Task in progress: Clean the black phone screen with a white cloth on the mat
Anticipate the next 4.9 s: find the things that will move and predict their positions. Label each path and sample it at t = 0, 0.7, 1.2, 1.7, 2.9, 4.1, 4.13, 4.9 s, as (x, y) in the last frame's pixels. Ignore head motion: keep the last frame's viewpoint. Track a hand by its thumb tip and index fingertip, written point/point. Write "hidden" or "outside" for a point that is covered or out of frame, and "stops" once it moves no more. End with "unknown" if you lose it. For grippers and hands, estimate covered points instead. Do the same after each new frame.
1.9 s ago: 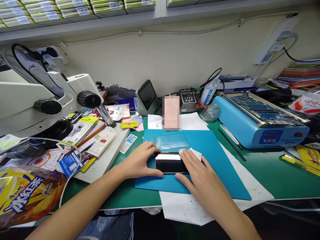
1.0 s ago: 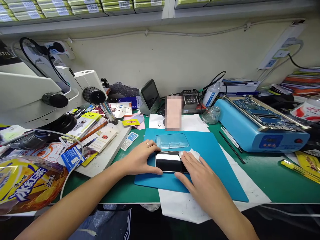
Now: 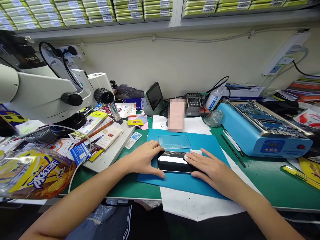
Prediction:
white cleaning cloth: (194, 155) (177, 159) (201, 162) (174, 153) (190, 162) (172, 155) (172, 156) (181, 165)
left hand: (165, 178)/(166, 152) (163, 181)/(166, 153) (164, 177)/(166, 152) (163, 176)/(166, 152) (162, 154)/(165, 153) stops
right hand: (191, 171)/(182, 157) (163, 187)/(165, 159) (177, 175)/(187, 155) (151, 176)/(161, 153) (173, 190)/(176, 162) (148, 183)/(158, 156) (150, 187)/(158, 158) (162, 196)/(166, 166)

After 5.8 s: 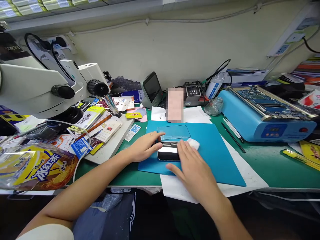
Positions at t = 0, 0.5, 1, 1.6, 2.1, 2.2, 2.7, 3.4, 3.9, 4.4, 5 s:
white cleaning cloth: (192, 145) (196, 153) (181, 153) (175, 150) (174, 144) (175, 150) (181, 143) (172, 143) (179, 141) (187, 145) (184, 146)
right hand: (166, 165)/(176, 143) (177, 176)/(180, 151) (165, 181)/(166, 155) (161, 177)/(163, 152) (152, 168)/(158, 146) (159, 175)/(161, 152) (157, 161)/(164, 143) (152, 166)/(157, 145) (162, 163)/(166, 144) (172, 165)/(175, 146) (170, 167)/(173, 148)

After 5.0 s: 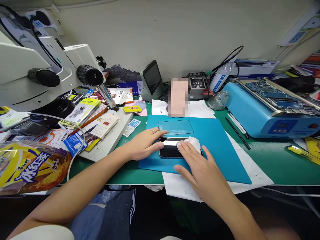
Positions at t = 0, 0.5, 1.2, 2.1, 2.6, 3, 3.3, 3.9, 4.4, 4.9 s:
white cleaning cloth: (192, 145) (184, 149) (195, 144) (233, 134) stops
clear glass screen protector: (175, 127) (175, 127) (175, 127) (177, 127) (176, 127) (179, 126) (182, 129) (185, 138) (183, 142) (181, 144)
left hand: (164, 142)/(169, 133) (165, 143)/(169, 134) (162, 141)/(169, 132) (162, 133)/(161, 122) (160, 121)/(161, 122) (167, 117)/(164, 122) (174, 134)/(173, 126) (179, 145)/(179, 134) (177, 155)/(178, 134) (169, 157)/(169, 136)
right hand: (173, 165)/(175, 144) (169, 176)/(170, 151) (183, 165)/(181, 143) (194, 128)/(190, 119) (191, 131)/(188, 121) (195, 120)/(189, 122) (206, 129)/(197, 129) (213, 144)/(204, 142) (199, 152)/(194, 131) (198, 155)/(190, 134)

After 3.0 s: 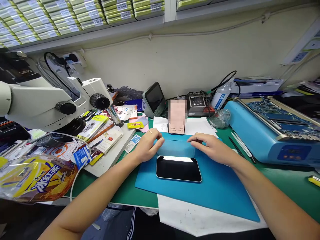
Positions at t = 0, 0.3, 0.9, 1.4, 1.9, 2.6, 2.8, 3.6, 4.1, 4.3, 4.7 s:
clear glass screen protector: (177, 145) (178, 149) (181, 160) (180, 164) (178, 166) (177, 167) stops
left hand: (163, 137)/(160, 141) (168, 155)/(170, 145) (173, 166)/(176, 153) (172, 176)/(174, 154) (164, 178)/(166, 154) (161, 179)/(161, 159) stops
right hand: (190, 141)/(187, 142) (199, 152)/(192, 150) (208, 167)/(197, 165) (196, 175)/(190, 151) (194, 179)/(187, 154) (194, 181)/(187, 155) (194, 181)/(187, 155) (194, 182)/(187, 156) (194, 182)/(187, 156) (193, 182)/(186, 157) (194, 182)/(186, 160)

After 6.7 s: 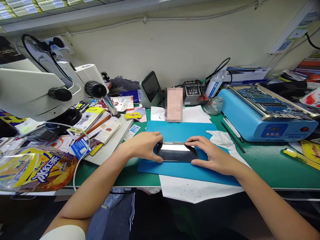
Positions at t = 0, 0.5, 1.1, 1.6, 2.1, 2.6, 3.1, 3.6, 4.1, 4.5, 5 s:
white cleaning cloth: (221, 139) (221, 139) (221, 139) (221, 137) (190, 147) (168, 150) (167, 151) (187, 154) (175, 153) (187, 152) (179, 153)
left hand: (162, 160)/(160, 146) (162, 161)/(160, 146) (163, 161)/(160, 146) (167, 161)/(167, 143) (168, 161)/(169, 142) (168, 162)/(170, 142) (167, 167)/(170, 140) (167, 165)/(170, 140) (164, 165)/(169, 140) (163, 164)/(165, 142) (162, 165)/(166, 142)
right hand: (191, 161)/(184, 145) (190, 161)/(184, 145) (191, 159)/(183, 145) (218, 138)/(218, 130) (198, 150)/(194, 149) (171, 157)/(167, 154) (168, 158)/(164, 154) (187, 161)/(183, 154) (170, 166)/(169, 151) (174, 169)/(180, 151) (172, 169)/(172, 150)

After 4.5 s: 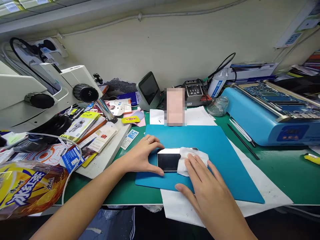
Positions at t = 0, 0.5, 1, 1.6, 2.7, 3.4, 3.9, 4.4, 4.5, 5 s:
white cleaning cloth: (191, 161) (183, 162) (202, 166) (170, 163) (175, 162) (182, 160) (187, 162) (174, 164) (187, 164) (166, 153)
left hand: (165, 177)/(167, 149) (164, 177)/(167, 150) (165, 175)/(167, 149) (166, 175)/(167, 150) (166, 176)/(163, 153) (165, 176)/(163, 152) (166, 175)/(163, 152) (166, 177)/(166, 150) (165, 177)/(166, 150) (165, 174)/(167, 140)
right hand: (177, 182)/(183, 159) (175, 183)/(174, 159) (190, 194)/(190, 165) (155, 194)/(161, 165) (160, 191)/(168, 161) (172, 185)/(175, 158) (174, 188)/(178, 159) (167, 193)/(165, 165) (180, 189)/(177, 162) (151, 178)/(158, 150)

